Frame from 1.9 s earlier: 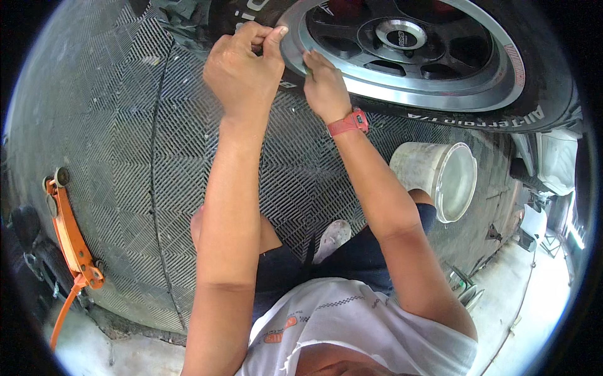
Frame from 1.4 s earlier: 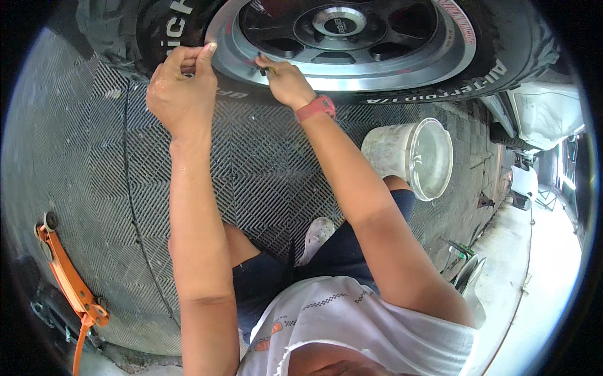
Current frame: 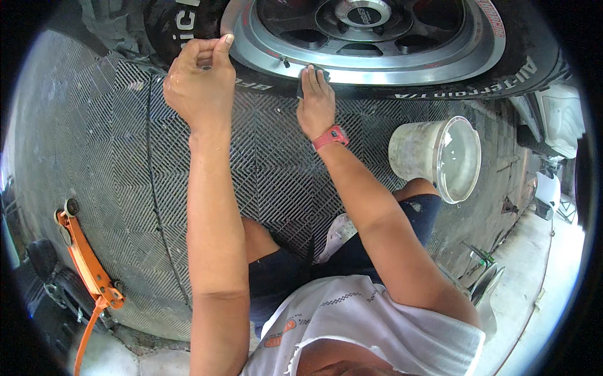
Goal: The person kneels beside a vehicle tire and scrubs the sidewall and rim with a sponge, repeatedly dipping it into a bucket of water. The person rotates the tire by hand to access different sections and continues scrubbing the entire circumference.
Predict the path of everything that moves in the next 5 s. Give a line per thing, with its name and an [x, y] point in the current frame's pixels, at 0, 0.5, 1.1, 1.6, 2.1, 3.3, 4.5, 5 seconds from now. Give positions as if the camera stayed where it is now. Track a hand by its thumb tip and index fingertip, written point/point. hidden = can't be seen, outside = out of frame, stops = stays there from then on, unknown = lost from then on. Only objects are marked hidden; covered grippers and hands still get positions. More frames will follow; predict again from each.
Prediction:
dark blue and yellow sponge: [314, 80] [311, 80] [262, 71] [258, 58] [270, 51] [254, 29] [342, 159] [340, 161]
left hand: [228, 41]/[217, 49] [228, 39]/[217, 48] [226, 39]/[214, 48] [227, 37]/[217, 45] [229, 36]/[216, 44] [233, 38]/[221, 45] [275, 61]/[230, 9] [274, 74]/[232, 23]
right hand: [304, 97]/[305, 68] [302, 95]/[307, 67] [254, 88]/[265, 59] [254, 62]/[270, 49] [262, 50]/[275, 50] [248, 6]/[264, 5] [339, 166]/[342, 156] [340, 168]/[343, 158]

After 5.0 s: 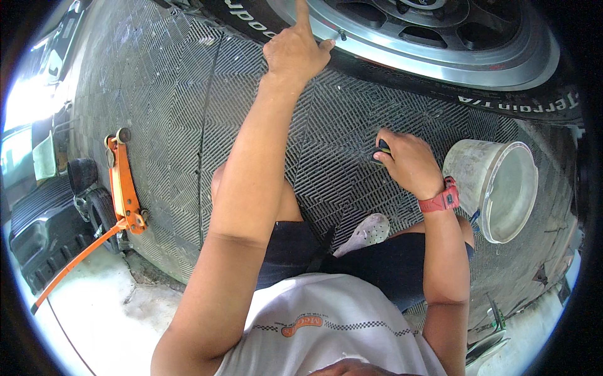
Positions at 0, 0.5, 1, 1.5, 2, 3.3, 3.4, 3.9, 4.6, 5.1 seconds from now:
left hand: [328, 43]/outside [334, 49]/[294, 2] [331, 33]/outside [339, 43]/outside [327, 27]/outside [329, 45]/[293, 0] [334, 48]/[299, 2] [322, 32]/outside [327, 30]/outside [326, 37]/outside

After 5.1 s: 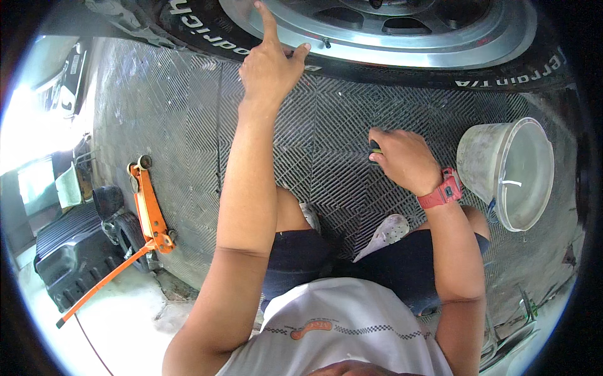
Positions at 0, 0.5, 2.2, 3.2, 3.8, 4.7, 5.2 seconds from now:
dark blue and yellow sponge: [375, 147] [375, 147] hidden outside outside [289, 16] [287, 22]
left hand: [308, 49]/[256, 8] [316, 48]/[262, 9] [256, 19]/[248, 31] [265, 26]/[260, 32] [264, 27]/[258, 32] stops
right hand: [374, 156]/[379, 143] [375, 154]/[379, 142] [519, 180]/[520, 175] outside outside outside outside

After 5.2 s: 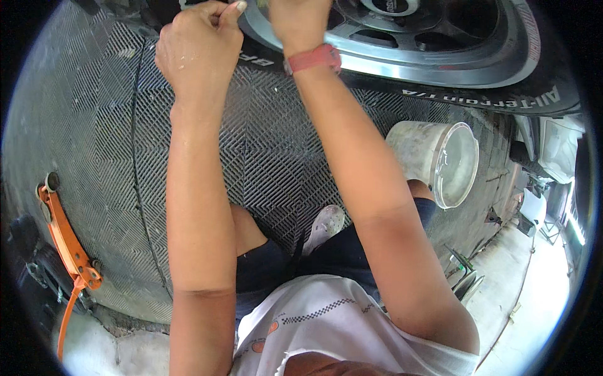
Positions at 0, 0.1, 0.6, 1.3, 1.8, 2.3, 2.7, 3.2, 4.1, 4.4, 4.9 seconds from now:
dark blue and yellow sponge: [267, 7] [278, 10] outside [310, 57] [320, 55] [281, 29] [343, 47] [328, 48] [352, 68] [407, 79] [459, 76]
left hand: [242, 5]/[224, 12] [244, 5]/[228, 11] [227, 11]/[220, 10] [227, 11]/[218, 11] [235, 8]/[223, 9] [235, 8]/[224, 10] [237, 6]/[226, 8] [245, 4]/[230, 8] [240, 5]/[228, 8] stops
right hand: outside [265, 6]/outside outside [305, 79]/[295, 49] [314, 77]/[312, 49] [289, 46]/[287, 23] [341, 63]/[331, 39] [328, 63]/[325, 38] [353, 87]/[346, 61] [394, 93]/[395, 66] [453, 92]/[458, 62]

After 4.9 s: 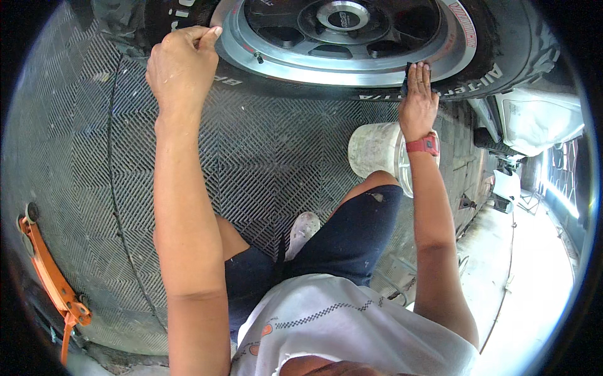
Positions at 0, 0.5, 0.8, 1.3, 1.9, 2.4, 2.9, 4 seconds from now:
dark blue and yellow sponge: [414, 77] [298, 83] [314, 94] [392, 53] [318, 68] [308, 32] outside hidden
left hand: [217, 30]/[207, 32] [302, 80]/[277, 71] [323, 90]/[313, 81] [407, 63]/[395, 47] [324, 72]/[324, 53] [439, 69]/[437, 64] outside [416, 54]/[414, 44]
right hand: [409, 93]/[412, 65] [295, 93]/[295, 77] [397, 121]/[416, 106] [375, 138]/[405, 121] [386, 136]/[387, 124] [385, 133]/[385, 124] stops

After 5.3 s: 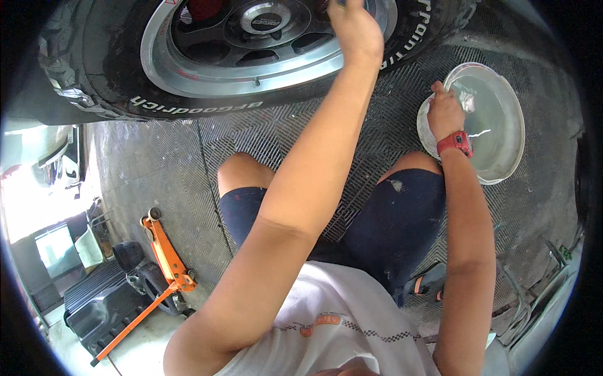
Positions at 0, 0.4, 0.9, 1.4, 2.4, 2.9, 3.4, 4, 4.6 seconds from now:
dark blue and yellow sponge: [341, 4] [347, 42] [314, 63] outside [177, 46] [188, 26] outside [316, 74] [275, 90]
left hand: outside [359, 48]/[346, 29] [335, 77]/[323, 52] outside [160, 48]/[165, 29] outside/[167, 21] [395, 15]/outside [310, 95]/[322, 74] [296, 102]/[289, 88]
right hand: [436, 98]/[435, 89] [432, 98]/[435, 89] [436, 100]/[438, 92] [438, 100]/[438, 90] [437, 99]/[438, 89] [438, 99]/[441, 89] [435, 100]/[437, 91] [485, 119]/[481, 129] [324, 82]/[324, 74]

